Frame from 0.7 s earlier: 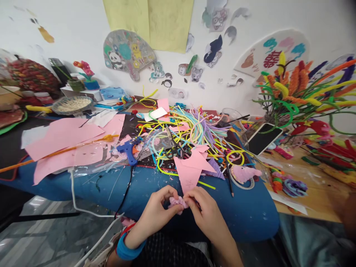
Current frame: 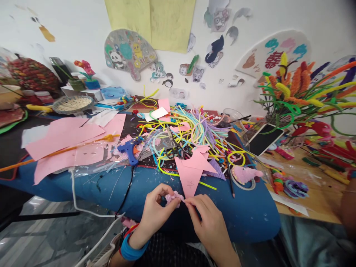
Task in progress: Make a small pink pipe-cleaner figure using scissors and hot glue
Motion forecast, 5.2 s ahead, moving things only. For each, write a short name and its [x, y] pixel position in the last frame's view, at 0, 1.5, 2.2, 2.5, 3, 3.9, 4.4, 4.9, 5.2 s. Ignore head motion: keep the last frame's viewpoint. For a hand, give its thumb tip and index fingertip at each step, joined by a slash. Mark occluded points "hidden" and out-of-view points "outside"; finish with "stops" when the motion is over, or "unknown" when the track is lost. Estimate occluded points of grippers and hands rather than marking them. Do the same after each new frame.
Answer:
small pink pipe-cleaner star: [174, 197] [180, 210] [177, 199] [179, 207] [181, 214] [179, 211] [179, 214] [177, 204] [169, 204]
left hand: [179, 197]/[173, 198] [186, 213]/[179, 208] [179, 198]/[176, 199] [179, 202]/[183, 204] [182, 207]/[185, 209] [182, 213]/[182, 206] [184, 213]/[184, 204] [182, 206]/[182, 200] [175, 200]/[172, 198]
right hand: [191, 204]/[185, 205] [189, 201]/[183, 204] [183, 207]/[182, 213] [182, 214]/[182, 222] [179, 213]/[186, 217] [186, 212]/[188, 219] [196, 235]/[181, 225] [186, 206]/[182, 212] [179, 205]/[174, 209]

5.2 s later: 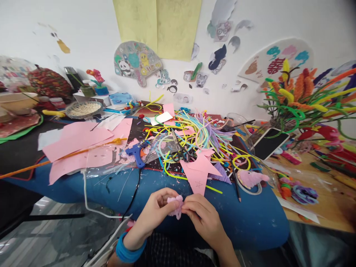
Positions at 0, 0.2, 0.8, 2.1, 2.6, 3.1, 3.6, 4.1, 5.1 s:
small pink pipe-cleaner star: [176, 205] [173, 200] [163, 191] [136, 188] [113, 180] [128, 173] [140, 175] [140, 175] [112, 176]
blue hot glue gun: [136, 153] [136, 153] [136, 153] [136, 153] [138, 149] [174, 171] [167, 191] [168, 191] [145, 159]
left hand: [183, 201]/[179, 200] [178, 198]/[176, 196] [163, 189]/[165, 187] [130, 185]/[130, 190] [107, 176]/[109, 179] [125, 172]/[126, 172] [134, 178]/[136, 176] [134, 178]/[135, 176] [105, 182]/[105, 181]
right hand: [187, 207]/[182, 210] [182, 202]/[176, 195] [172, 190]/[167, 189] [150, 160]/[151, 164] [136, 156]/[140, 150] [177, 171]/[164, 175] [164, 197]/[158, 204] [164, 198]/[162, 205] [144, 171]/[147, 161]

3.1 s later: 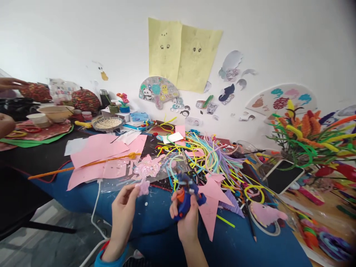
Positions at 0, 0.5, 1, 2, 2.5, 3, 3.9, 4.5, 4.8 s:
small pink pipe-cleaner star: [144, 188] [155, 192] [155, 192] [133, 189] [150, 190] [177, 215] [187, 234] [190, 235] [191, 234]
blue hot glue gun: [187, 193] [179, 214] [179, 214] [160, 177] [146, 167] stops
left hand: [142, 187]/[142, 187] [150, 194]/[150, 192] [150, 194]/[150, 192] [127, 194]/[126, 193] [146, 189]/[146, 189] [174, 205]/[174, 209] [190, 222]/[185, 226] [188, 231]/[193, 232] [186, 237]/[196, 231]
right hand: [191, 193]/[178, 196] [177, 219]/[169, 227] [176, 221]/[171, 230] [158, 189]/[161, 178] [156, 173]/[154, 169] [183, 205]/[179, 207] [191, 225]/[188, 228] [194, 232]/[190, 234] [195, 233]/[189, 233]

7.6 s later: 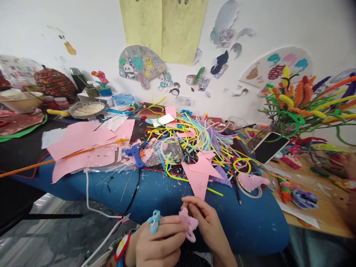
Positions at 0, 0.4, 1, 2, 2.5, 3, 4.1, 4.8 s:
small pink pipe-cleaner star: [188, 224] [188, 230] [184, 206] [189, 202] [172, 175] [186, 157] [187, 158] [197, 163]
left hand: [173, 251]/[186, 255] [176, 258]/[192, 264] [181, 207]/[180, 203] [185, 199]/[184, 209] [174, 171]/[174, 175] [188, 155]/[186, 163] [190, 155]/[189, 163] [200, 159]/[202, 167]
right hand: [189, 204]/[184, 203] [193, 210]/[186, 209] [188, 204]/[187, 202] [195, 205]/[196, 203] unknown

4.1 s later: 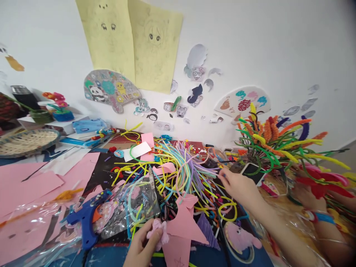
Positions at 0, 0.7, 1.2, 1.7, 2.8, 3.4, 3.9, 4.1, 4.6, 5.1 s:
small pink pipe-cleaner star: [159, 232] outside outside outside outside outside [167, 250] [161, 233] [156, 234] [156, 234]
left hand: [163, 227]/[164, 231] [172, 262]/outside outside outside outside outside/[181, 264] [173, 254]/[171, 244] [167, 238]/[164, 226] [144, 245]/[144, 254] outside

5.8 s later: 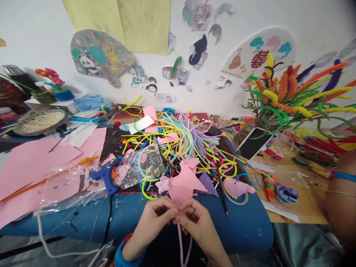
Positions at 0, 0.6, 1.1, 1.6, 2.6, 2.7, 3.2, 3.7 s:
long pale pink pipe cleaner: [182, 242] [184, 248] [182, 245] [177, 236] [158, 213] [160, 208] [162, 208] [163, 211]
left hand: [179, 209]/[177, 217] [171, 209]/[174, 209] [174, 214]/[175, 216] [160, 202]/[161, 206] [133, 195]/[136, 195] [136, 193]/[138, 195] [136, 194]/[137, 199] [134, 203]/[134, 214]
right hand: [176, 214]/[180, 212] [176, 212]/[178, 221] [176, 217]/[180, 227] [174, 227]/[174, 214] [177, 231]/[178, 238] [183, 223]/[182, 230] [184, 224]/[185, 225] [190, 219]/[192, 222]

